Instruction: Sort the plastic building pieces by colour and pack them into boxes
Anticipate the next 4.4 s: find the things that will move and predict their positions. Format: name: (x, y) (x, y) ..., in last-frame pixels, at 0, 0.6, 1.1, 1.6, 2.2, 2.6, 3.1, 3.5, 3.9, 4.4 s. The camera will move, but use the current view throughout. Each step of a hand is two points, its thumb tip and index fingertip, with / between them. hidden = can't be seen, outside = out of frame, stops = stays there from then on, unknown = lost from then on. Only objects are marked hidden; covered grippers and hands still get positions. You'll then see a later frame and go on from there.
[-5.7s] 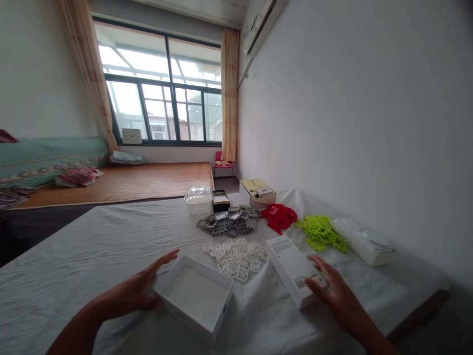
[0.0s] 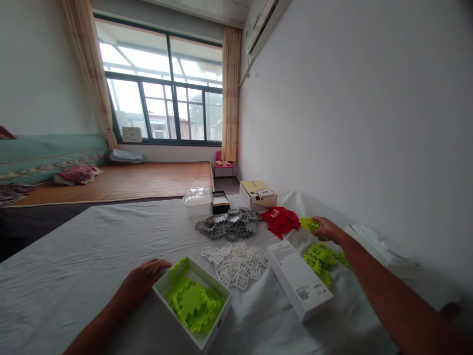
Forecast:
bunch of green pieces: (310, 225) (187, 294) (190, 292) (190, 292) (190, 292) (190, 292) (190, 292) (190, 292) (190, 292) hidden
bunch of green pieces: (321, 254) (321, 254) (321, 254) (321, 254) (317, 251) (319, 256) (312, 246) (315, 240) (223, 267) (192, 295)
left hand: (166, 269)/(172, 268) (164, 276)/(172, 275) (160, 275)/(172, 272) (167, 270)/(172, 270) (166, 270)/(170, 269) (166, 270)/(170, 269) (165, 271)/(170, 270) (164, 273)/(171, 273) (162, 276)/(171, 276) (162, 278)/(172, 276)
right hand: (311, 231)/(306, 219) (187, 301)/(176, 270) (215, 275)/(200, 267) (327, 234)/(326, 229) (328, 266)/(309, 241) (338, 277)/(308, 246) (321, 254)/(305, 239) (317, 247)/(309, 235) (222, 284)/(211, 262) (190, 280)/(185, 276)

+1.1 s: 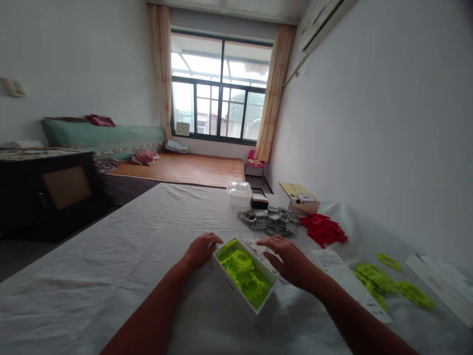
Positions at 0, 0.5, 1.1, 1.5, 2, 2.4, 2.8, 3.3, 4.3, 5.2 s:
bunch of green pieces: (375, 277) (375, 277) (366, 268) (368, 274) (359, 261) (365, 256) (273, 252) (242, 268) stops
bunch of green pieces: (375, 296) (375, 296) (375, 296) (375, 296) (375, 296) (375, 296) (375, 296) (375, 296) hidden (375, 281)
right hand: (268, 256)/(254, 245) (381, 254)/(380, 249) (381, 287)/(356, 255) (393, 302)/(354, 260) (372, 272)/(351, 252) (368, 263)/(357, 249) (277, 264)/(265, 244) (244, 254)/(239, 250) (300, 238)/(292, 231) (376, 295)/(371, 279)

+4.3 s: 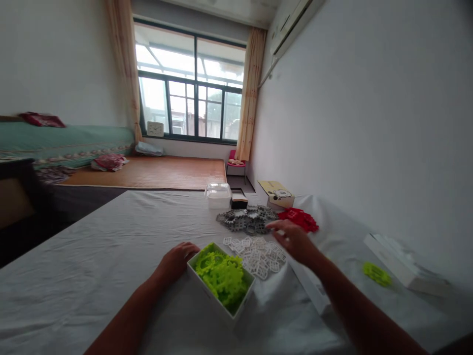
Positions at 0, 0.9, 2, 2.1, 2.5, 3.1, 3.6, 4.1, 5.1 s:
bunch of green pieces: hidden (341, 264) (214, 267) (220, 278) stops
small stack of green pieces: (377, 274) (377, 274) (377, 274) (377, 274) (377, 274) (377, 274) (371, 269) (239, 258) (228, 284)
left hand: (197, 251)/(202, 257) (198, 252)/(200, 253) (192, 256)/(199, 256) (192, 256)/(199, 257) (193, 256)/(200, 258) (205, 252)/(213, 251) (195, 239)/(201, 237) (192, 243)/(198, 248) (192, 242)/(199, 246)
right hand: (275, 235)/(268, 229) (343, 276)/(338, 263) (211, 266)/(202, 259) (223, 255)/(215, 250) (239, 260)/(231, 262) (285, 255)/(277, 253) (367, 274)/(362, 264) (232, 274)/(227, 251) (231, 276)/(237, 286)

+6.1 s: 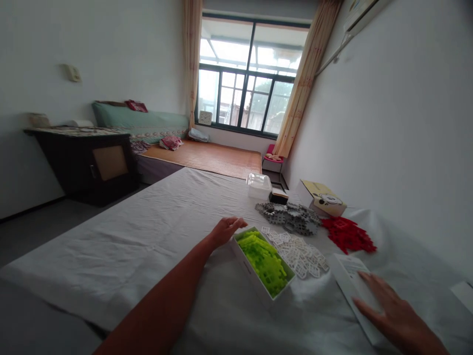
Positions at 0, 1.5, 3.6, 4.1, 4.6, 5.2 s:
white cardboard box base: (264, 266) (258, 279) hidden hidden hidden hidden
white box lid: (366, 299) (261, 255) hidden hidden hidden hidden
clear plastic container: (259, 188) (259, 188) (259, 188) (259, 188) (254, 187) (236, 221)
clear plastic lid: (259, 180) (259, 180) (259, 180) (259, 180) (255, 179) (237, 210)
left hand: (241, 220)/(245, 227) (240, 220)/(245, 232) (255, 223)/(255, 228) (244, 223)/(248, 225) (244, 227)/(249, 228) (214, 208)/(219, 205)
right hand: (351, 292)/(356, 270) (270, 267)/(275, 231) unknown

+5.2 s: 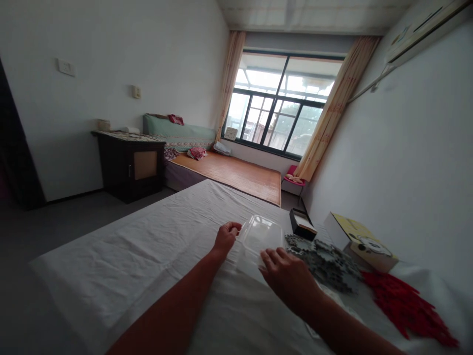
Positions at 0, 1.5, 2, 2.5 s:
clear plastic lid: (261, 238) (277, 337) stops
bunch of red pieces: (403, 304) (403, 304) (387, 292) (385, 286)
left hand: (237, 231)/(242, 228) (250, 232)/(246, 224) (256, 234)/(250, 225) (256, 234)/(250, 225)
right hand: (265, 266)/(262, 255) (390, 321)/(382, 314) (383, 302)/(384, 267) (403, 315)/(391, 276)

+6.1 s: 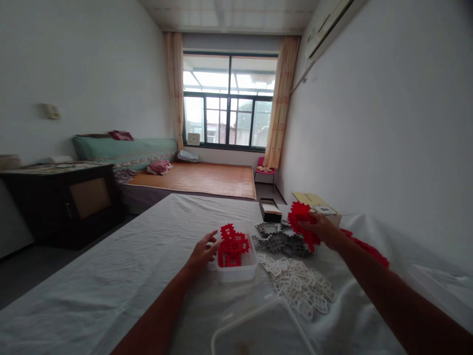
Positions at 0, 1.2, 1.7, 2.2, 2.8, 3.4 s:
bunch of red pieces: (304, 223) (233, 254) stops
bunch of red pieces: (351, 239) (351, 239) (347, 243) (314, 236) (273, 228) (235, 245)

